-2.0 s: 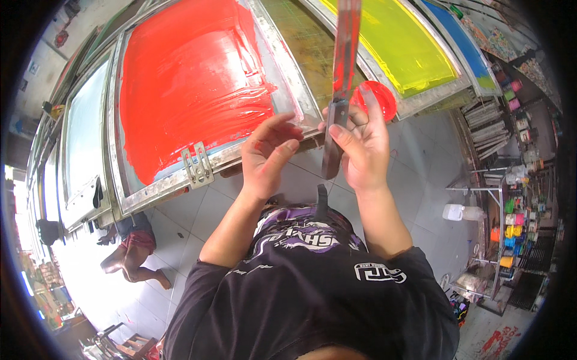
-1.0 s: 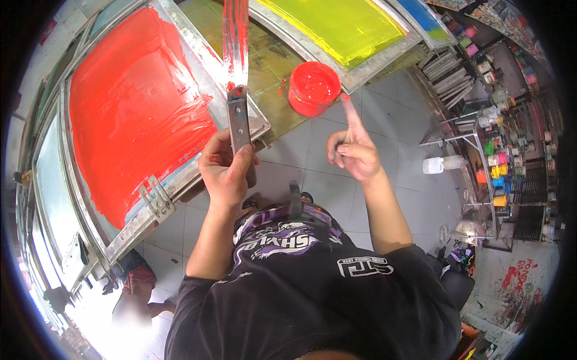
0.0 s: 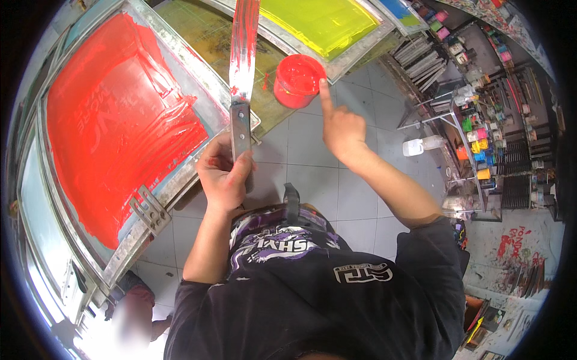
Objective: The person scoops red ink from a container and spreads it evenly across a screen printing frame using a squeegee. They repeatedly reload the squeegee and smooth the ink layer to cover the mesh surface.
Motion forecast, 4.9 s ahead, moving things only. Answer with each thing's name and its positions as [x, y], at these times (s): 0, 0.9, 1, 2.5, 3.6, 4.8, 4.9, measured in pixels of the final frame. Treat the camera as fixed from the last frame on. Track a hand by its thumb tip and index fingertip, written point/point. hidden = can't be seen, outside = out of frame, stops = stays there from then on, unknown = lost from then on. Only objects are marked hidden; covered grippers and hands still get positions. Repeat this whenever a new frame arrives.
long metal ink spatula: [242, 79] [247, 89] [245, 87] [257, 90] [253, 87] [406, 110] [409, 111]
left hand: [247, 152]/[244, 140] [250, 160]/[247, 144] [248, 159]/[245, 144] [255, 160]/[252, 146] [251, 155]/[250, 144] [307, 116]/[253, 93] [308, 114]/[252, 92]
right hand: [334, 123]/[323, 80] [333, 143]/[327, 98] [333, 142]/[331, 95] [324, 147]/[329, 93] [339, 156]/[326, 105] [399, 143]/[406, 131] [401, 144]/[408, 133]

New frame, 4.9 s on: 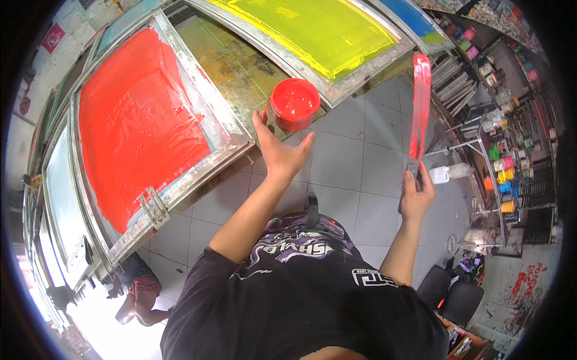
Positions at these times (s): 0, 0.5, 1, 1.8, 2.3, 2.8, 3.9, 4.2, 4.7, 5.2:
long metal ink spatula: [418, 133] [435, 131] [436, 137] [353, 118] [285, 103] [248, 95] [165, 133] [174, 147] [183, 90] [203, 85]
red ink container: [295, 104] [291, 101] [300, 106] [199, 202] [125, 238] [91, 231] [94, 242] [96, 246] [96, 250] [97, 239]
left hand: [307, 134]/[253, 111] [309, 112]/[247, 104] [317, 113]/[248, 105] [218, 214]/[158, 201] [148, 241]/[108, 245] [107, 240]/[86, 238] [111, 254]/[92, 248] [113, 257]/[94, 250] [114, 260]/[92, 254] [113, 251]/[91, 243]
right hand: [406, 170]/[416, 158] [428, 166]/[434, 155] [429, 171]/[435, 160] [369, 159]/[371, 140] [318, 135]/[317, 113] [282, 92]/[277, 78] [185, 116]/[176, 110] [195, 125]/[184, 120] [207, 83]/[199, 74] [229, 86]/[228, 76]

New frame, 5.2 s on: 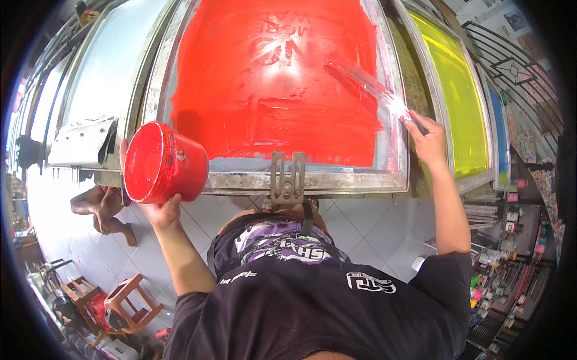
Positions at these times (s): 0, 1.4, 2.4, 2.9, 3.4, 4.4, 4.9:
long metal ink spatula: [382, 94] [341, 134] [378, 126] [358, 96] [363, 159] [361, 124] [421, 137]
red ink container: [165, 164] [173, 156] [227, 118] [231, 117] [209, 126] [187, 137] [189, 136]
left hand: [177, 194]/[126, 145] [181, 186]/[138, 133] [256, 145]/[165, 87] [259, 143]/[167, 87] [241, 146]/[147, 105] [211, 160]/[139, 120] [209, 162]/[141, 117]
right hand: [406, 122]/[409, 112] [376, 156]/[375, 143] [463, 151]/[460, 136] [422, 145]/[419, 119] [423, 181]/[417, 164] [395, 156]/[392, 138] [451, 169]/[450, 152]

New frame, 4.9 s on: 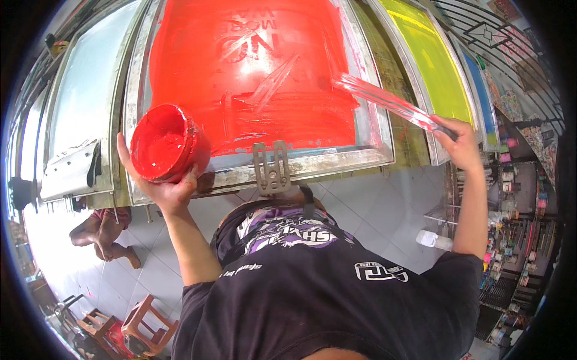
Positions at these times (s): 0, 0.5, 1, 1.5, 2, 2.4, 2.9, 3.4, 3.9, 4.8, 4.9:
long metal ink spatula: [399, 107] [400, 130] [382, 116] [406, 141] [378, 140] [354, 137] [334, 131] [311, 124] [289, 116] [275, 75] [291, 59]
red ink container: [169, 144] [170, 146] [164, 151] [169, 147] [159, 163] [159, 170] [153, 187] [142, 214] [143, 231] [143, 169] [158, 143]
left hand: [192, 166]/[121, 134] [193, 166]/[122, 135] [189, 172]/[117, 139] [187, 169]/[123, 132] [180, 182]/[114, 153] [183, 188]/[115, 162] [177, 203]/[108, 186] [167, 226]/[101, 222] [168, 238]/[105, 242] [178, 181]/[99, 167] [191, 159]/[111, 140]
right hand: [435, 134]/[431, 117] [434, 144]/[429, 129] [422, 133]/[415, 116] [440, 154]/[435, 138] [419, 151]/[411, 135] [397, 145]/[390, 130] [381, 132]/[368, 118] [359, 119]/[343, 105] [337, 106]/[322, 95] [346, 84]/[328, 65] [366, 78]/[352, 57]

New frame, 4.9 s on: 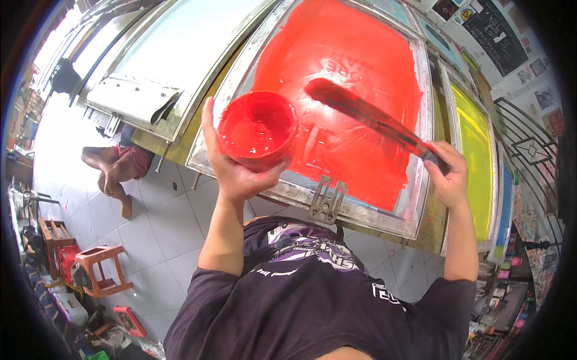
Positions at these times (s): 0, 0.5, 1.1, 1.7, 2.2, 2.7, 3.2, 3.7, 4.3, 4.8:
long metal ink spatula: [380, 123] [396, 159] [427, 144] [331, 123] [366, 122] [372, 123] [320, 138] [343, 183] [441, 158] [392, 113]
red ink container: [258, 130] [294, 113] [284, 118] [304, 130] [315, 133] [337, 148] [321, 142] [291, 117] [295, 116] [318, 137]
left hand: [282, 160]/[212, 99] [313, 138]/[245, 80] [307, 141]/[235, 86] [328, 152]/[254, 90] [333, 156]/[268, 93] [348, 177]/[286, 100] [349, 175]/[260, 103] [322, 147]/[223, 90] [314, 142]/[235, 84] [333, 161]/[265, 93]
right hand: [426, 163]/[424, 143] [455, 202]/[452, 184] [464, 198]/[467, 177] [369, 192]/[371, 162] [380, 192]/[395, 147] [374, 188]/[404, 147] [346, 211]/[379, 168] [371, 247]/[387, 211] [432, 231]/[458, 196] [401, 185]/[416, 153]

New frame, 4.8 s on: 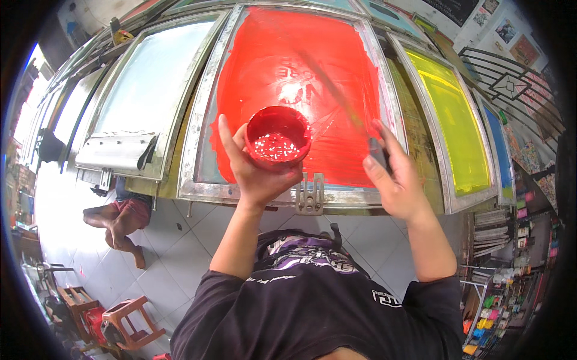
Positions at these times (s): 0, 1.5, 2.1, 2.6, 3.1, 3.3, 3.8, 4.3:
long metal ink spatula: [338, 94] [343, 188] [335, 174] [348, 161] [405, 180] [424, 198] [427, 211] [395, 185]
red ink container: [278, 139] [242, 126] [251, 124] [260, 127] [230, 130] [237, 136] [236, 138] [232, 138]
left hand: [300, 156]/[221, 115] [271, 139]/[181, 122] [276, 144]/[191, 113] [286, 147]/[201, 111] [259, 148]/[181, 121] [259, 155]/[191, 124] [259, 154]/[189, 123] [253, 158]/[187, 124]
right hand: [368, 157]/[375, 123] [395, 231]/[397, 188] [385, 216]/[389, 175] [396, 208]/[368, 193] [428, 221]/[437, 189] [449, 236]/[462, 206] [452, 240]/[463, 206] [424, 213]/[432, 176]

